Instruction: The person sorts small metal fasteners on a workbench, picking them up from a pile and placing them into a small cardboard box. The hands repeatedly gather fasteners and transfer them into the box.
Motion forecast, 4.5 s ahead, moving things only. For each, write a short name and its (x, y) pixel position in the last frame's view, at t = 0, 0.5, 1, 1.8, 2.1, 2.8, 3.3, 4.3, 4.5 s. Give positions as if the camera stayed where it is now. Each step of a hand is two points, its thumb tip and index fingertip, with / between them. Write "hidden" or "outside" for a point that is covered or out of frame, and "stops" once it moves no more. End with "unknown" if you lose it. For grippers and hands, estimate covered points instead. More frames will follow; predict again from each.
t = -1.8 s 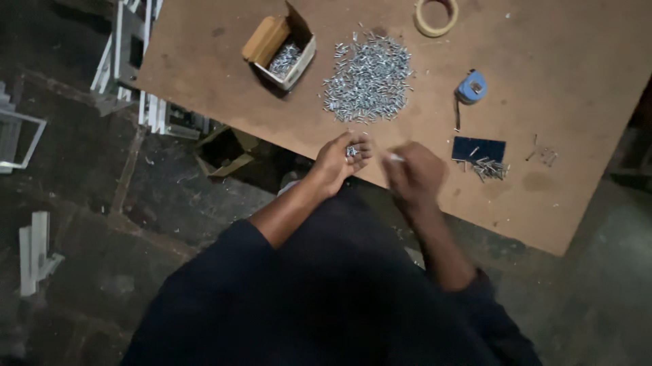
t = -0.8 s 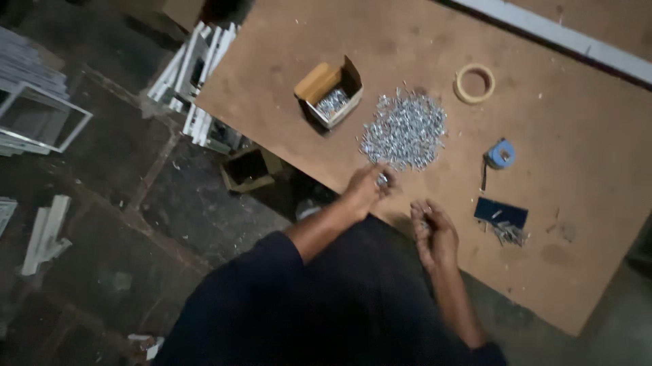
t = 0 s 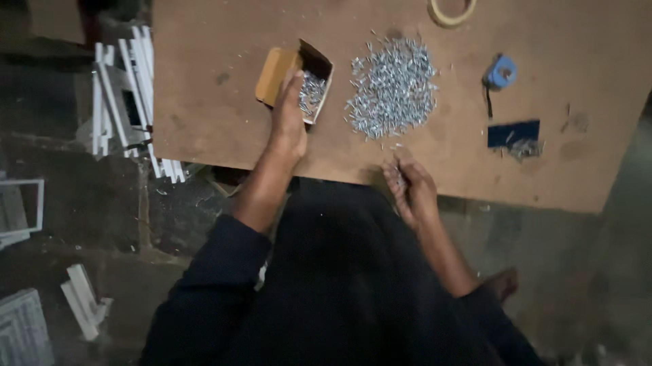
handful of small silver screws: (398, 179) (389, 156) (395, 159) (368, 151) (433, 162) (434, 186) (438, 183) (381, 163) (374, 161)
left hand: (297, 78)/(302, 72) (357, 118)/(376, 126) (349, 106)/(370, 108) (362, 130)/(373, 133) (353, 128)/(362, 126) (359, 156)/(360, 147) (368, 154)/(374, 149) (366, 146)/(380, 139) (363, 150)/(373, 141)
right hand: (405, 164)/(396, 159) (400, 137)/(388, 161) (409, 146)/(402, 136) (363, 153)/(366, 144) (444, 145)/(431, 151) (434, 178)/(428, 171) (442, 175)/(432, 162) (399, 165)/(386, 160) (424, 171)/(416, 162)

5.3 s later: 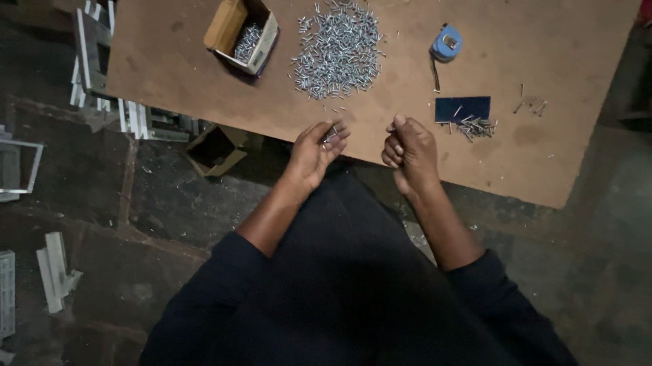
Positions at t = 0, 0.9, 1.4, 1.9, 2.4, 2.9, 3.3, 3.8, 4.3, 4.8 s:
handful of small silver screws: (330, 135) (338, 125) (343, 123) (322, 114) (302, 95) (272, 81) (258, 57) hidden hidden hidden
handful of small silver screws: hidden hidden hidden hidden hidden hidden hidden (349, 45) (374, 55) (386, 79)
left hand: (326, 124)/(338, 121) (333, 114)/(345, 113) (331, 108)/(348, 110) (315, 99)/(333, 98) (295, 78)/(314, 82) (268, 58)/(284, 64) (249, 38)/(259, 41) (204, 109)/(218, 106) (251, 128)/(260, 122) (310, 116)/(324, 117)
right hand: (401, 118)/(394, 132) (396, 145)/(389, 140) (367, 118)/(358, 107) (374, 104)/(366, 97) (320, 65)/(310, 64) (269, 82)/(277, 61) (323, 113)/(329, 105) (338, 61)/(339, 39) (377, 42)/(375, 36) (393, 61)/(384, 60)

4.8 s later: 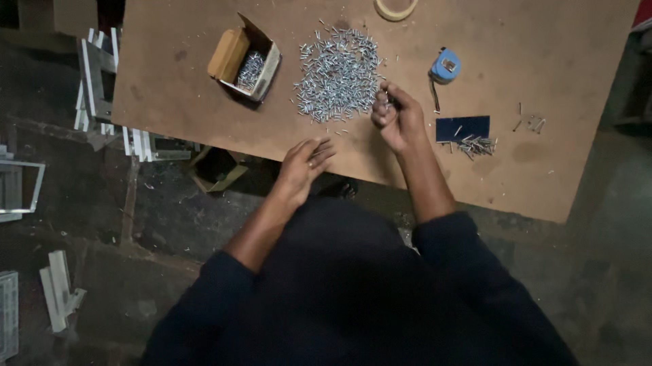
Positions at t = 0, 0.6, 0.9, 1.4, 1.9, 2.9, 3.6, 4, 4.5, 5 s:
handful of small silver screws: (387, 103) (374, 159) (351, 151) (333, 142) (314, 142) (298, 126) (303, 136) (307, 143) (306, 143) (302, 139)
left hand: (313, 141)/(327, 140) (355, 143)/(370, 150) (343, 132)/(351, 145) (318, 123)/(329, 124) (306, 118)/(322, 121) (300, 115)/(312, 119) (309, 122)/(320, 129) (311, 128)/(326, 139) (309, 124)/(326, 134) (309, 127)/(322, 135)
right hand: (393, 86)/(385, 85) (380, 139)/(370, 139) (355, 131)/(349, 130) (342, 127)/(326, 124) (319, 128)/(308, 120) (304, 121)/(295, 113) (314, 130)/(304, 131) (315, 141)/(310, 134) (298, 144)/(299, 142) (306, 136)/(295, 132)

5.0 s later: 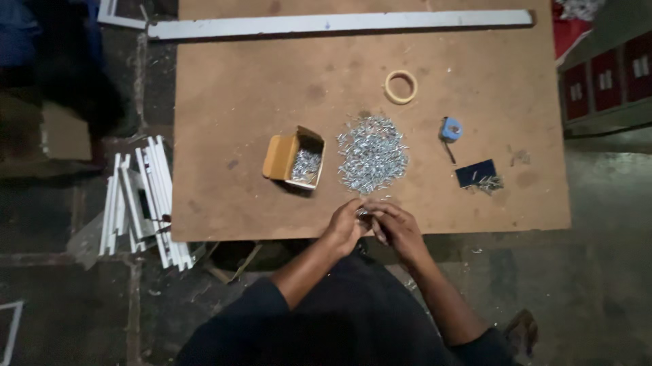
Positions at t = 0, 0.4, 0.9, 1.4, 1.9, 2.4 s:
left hand: (360, 200)/(372, 204) (348, 196)/(359, 195) (352, 197)/(364, 198) (355, 196)/(367, 196) (356, 195)/(370, 195) (360, 195)/(372, 197)
right hand: (379, 212)/(365, 210) (388, 213)/(381, 204) (390, 202)/(370, 202) (388, 205)/(373, 202) (387, 199)/(374, 202) (381, 203)/(369, 197)

